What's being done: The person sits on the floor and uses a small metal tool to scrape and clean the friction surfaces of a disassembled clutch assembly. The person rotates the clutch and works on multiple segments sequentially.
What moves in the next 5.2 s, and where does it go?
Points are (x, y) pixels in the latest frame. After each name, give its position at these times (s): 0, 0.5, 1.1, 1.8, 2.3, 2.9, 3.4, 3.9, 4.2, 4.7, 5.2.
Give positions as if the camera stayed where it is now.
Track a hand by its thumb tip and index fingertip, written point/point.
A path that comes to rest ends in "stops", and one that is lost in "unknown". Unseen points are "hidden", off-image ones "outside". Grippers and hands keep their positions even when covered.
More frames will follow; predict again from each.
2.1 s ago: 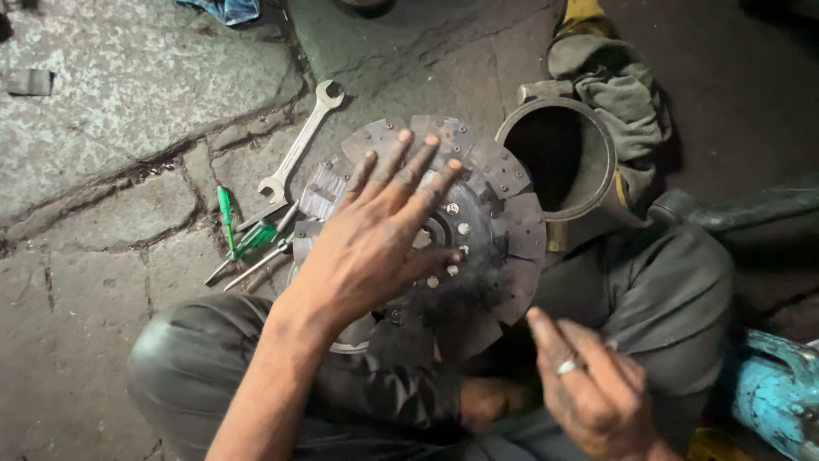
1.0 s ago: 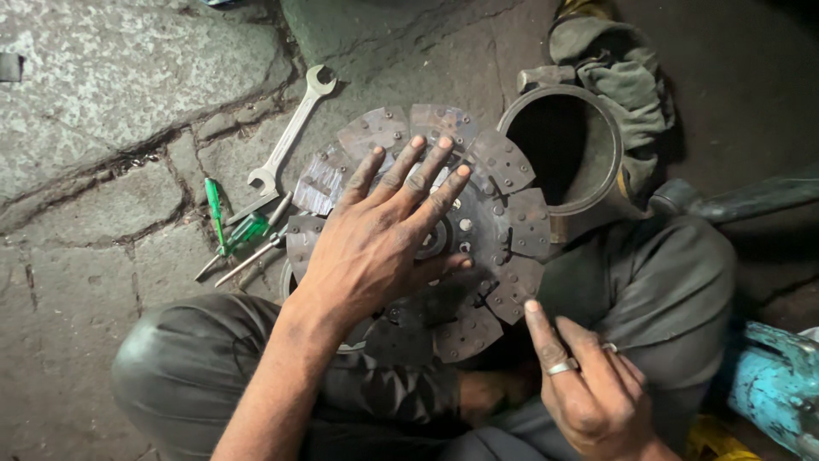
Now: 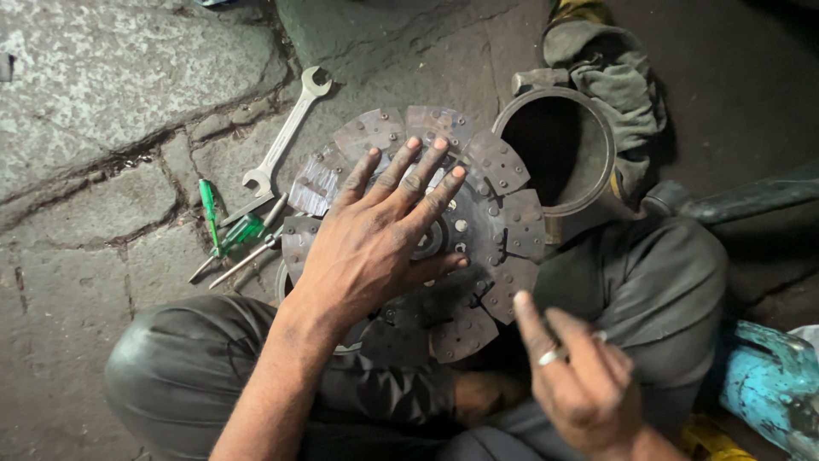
small green-handled scraper blade: hidden (547, 342) (545, 323) (541, 301) (528, 316) (512, 334) (523, 334) (519, 369) (538, 355) (520, 366) (514, 363)
left hand: (462, 271)/(460, 167) (463, 267)/(462, 167) (463, 265)/(465, 167) (465, 263)/(462, 167) (466, 260)/(464, 168) (469, 260)/(463, 166) (467, 250)/(463, 166) stops
right hand: (551, 335)/(525, 302) (551, 340)/(519, 313) (553, 340)/(533, 315) (564, 329)/(551, 305) (554, 341)/(537, 319) (524, 364)/(512, 336) (525, 359)/(516, 338) (514, 362)/(509, 344) (522, 360)/(520, 348) (508, 369)/(504, 363) (509, 368)/(502, 359)

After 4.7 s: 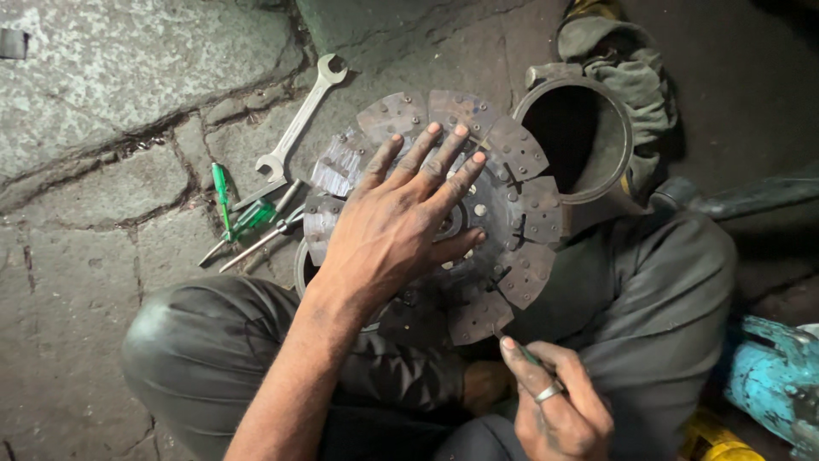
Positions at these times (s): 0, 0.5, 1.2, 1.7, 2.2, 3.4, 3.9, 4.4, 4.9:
small green-handled scraper blade: (525, 353) (518, 351) (508, 350) (509, 348) (525, 329) (512, 337) (509, 338) (522, 325) (524, 319)
right hand: (512, 356)/(510, 349) (513, 356)/(506, 346) (527, 358)/(506, 337) (514, 355)/(504, 335) (543, 351)/(529, 324) (526, 346)/(509, 326) (517, 337)/(510, 321) (526, 337)/(513, 313) (526, 334)/(516, 311)

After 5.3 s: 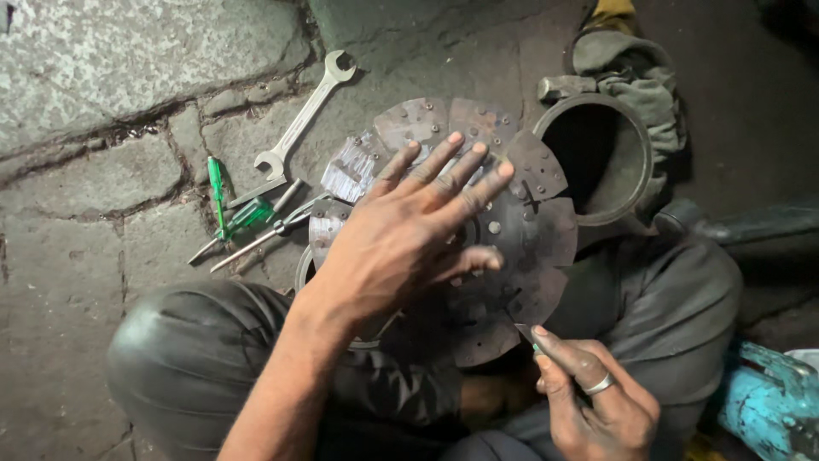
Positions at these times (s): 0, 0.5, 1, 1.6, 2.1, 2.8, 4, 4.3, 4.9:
segmented metal clutch disc: (444, 233) (455, 243) (450, 246) (451, 259) (457, 257) (451, 259) (460, 260) (462, 261) (466, 257)
small green-handled scraper blade: (535, 346) (535, 329) (526, 344) (517, 334) (508, 328) (477, 344) (500, 334) (500, 337) (515, 345)
left hand: (495, 272)/(506, 168) (381, 169)/(364, 121) (369, 172)/(369, 138) (361, 201)/(374, 145) (361, 173)/(368, 147) (359, 175)/(370, 146) (375, 176)/(394, 131) (378, 175)/(397, 130) (380, 170)/(399, 130)
right hand: (542, 355)/(540, 327) (542, 340)/(537, 312) (534, 374)/(535, 348) (547, 368)/(517, 326) (545, 377)/(508, 330) (524, 398)/(474, 347) (537, 388)/(463, 331) (535, 388)/(463, 331) (553, 398)/(485, 340)

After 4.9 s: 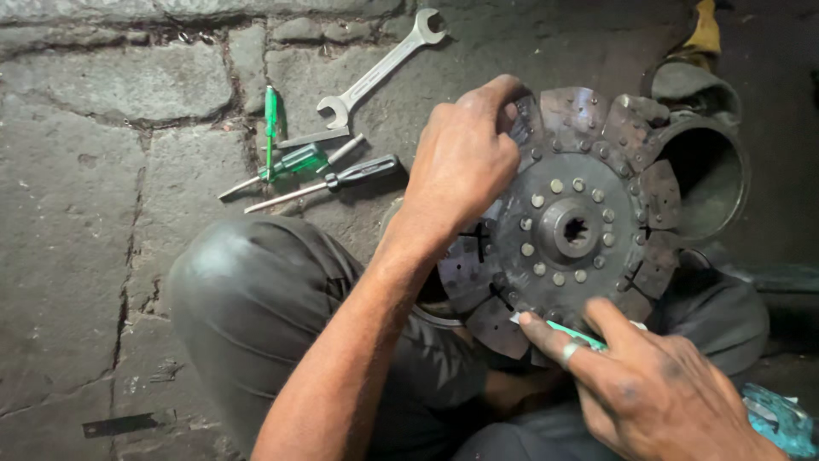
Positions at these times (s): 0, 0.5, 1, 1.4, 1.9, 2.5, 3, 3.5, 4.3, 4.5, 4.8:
small green-handled scraper blade: (567, 332) (557, 324) (548, 310) (525, 317) (508, 314) (530, 319) (537, 315) (541, 300) (548, 294) stops
right hand: (603, 387)/(536, 324) (579, 375)/(519, 314) (570, 365)/(522, 300) (569, 368)/(526, 309) (537, 354)/(497, 297) (541, 345)/(507, 288) (544, 330)/(515, 279) (550, 317)/(526, 270) (547, 306)/(528, 266) stops

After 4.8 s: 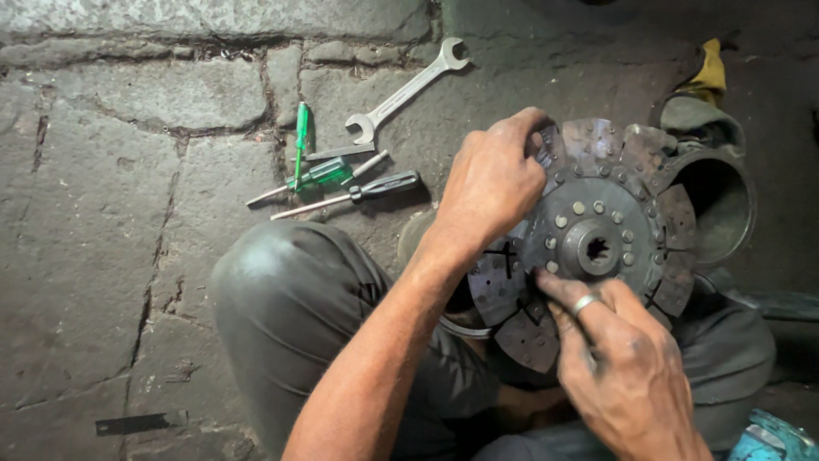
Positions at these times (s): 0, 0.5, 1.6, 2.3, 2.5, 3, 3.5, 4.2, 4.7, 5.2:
small green-handled scraper blade: (561, 305) (556, 307) (555, 296) (562, 302) (560, 305) (568, 269) (561, 258) (586, 268) (565, 280) (568, 253)
right hand: (561, 318)/(543, 275) (559, 318)/(540, 274) (569, 321)/(542, 267) (573, 316)/(543, 261) (569, 320)/(542, 265) (607, 321)/(541, 266) (608, 306)/(537, 262) (611, 309)/(551, 257) (582, 298)/(554, 254) (578, 279)/(554, 226)

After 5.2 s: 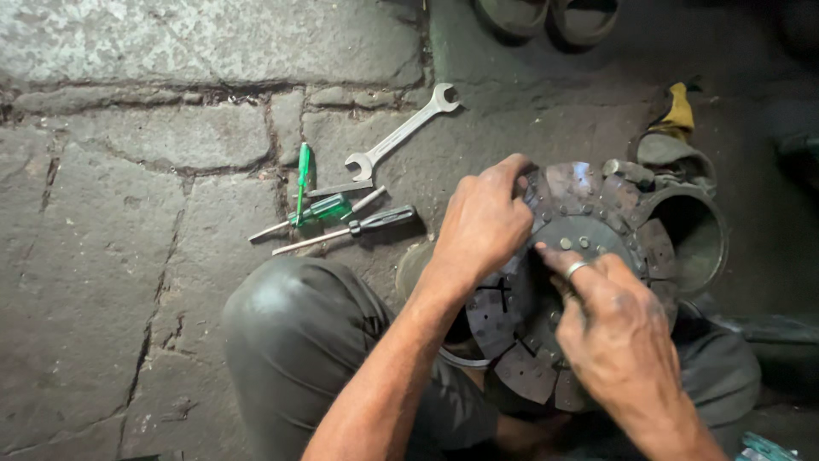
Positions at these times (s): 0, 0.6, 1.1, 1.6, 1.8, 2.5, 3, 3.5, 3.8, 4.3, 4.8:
small green-handled scraper blade: (559, 280) (550, 293) (552, 294) (564, 274) (561, 279) hidden hidden hidden (581, 257) (576, 258) (577, 251)
right hand: (569, 305)/(544, 256) (567, 304)/(544, 254) (562, 307)/(545, 261) (564, 295)/(544, 252) (563, 296)/(545, 255) (574, 292)/(553, 246) (575, 300)/(555, 252) (587, 277)/(573, 238) (586, 277)/(569, 239) (574, 269)/(562, 234) (579, 275)/(566, 233)

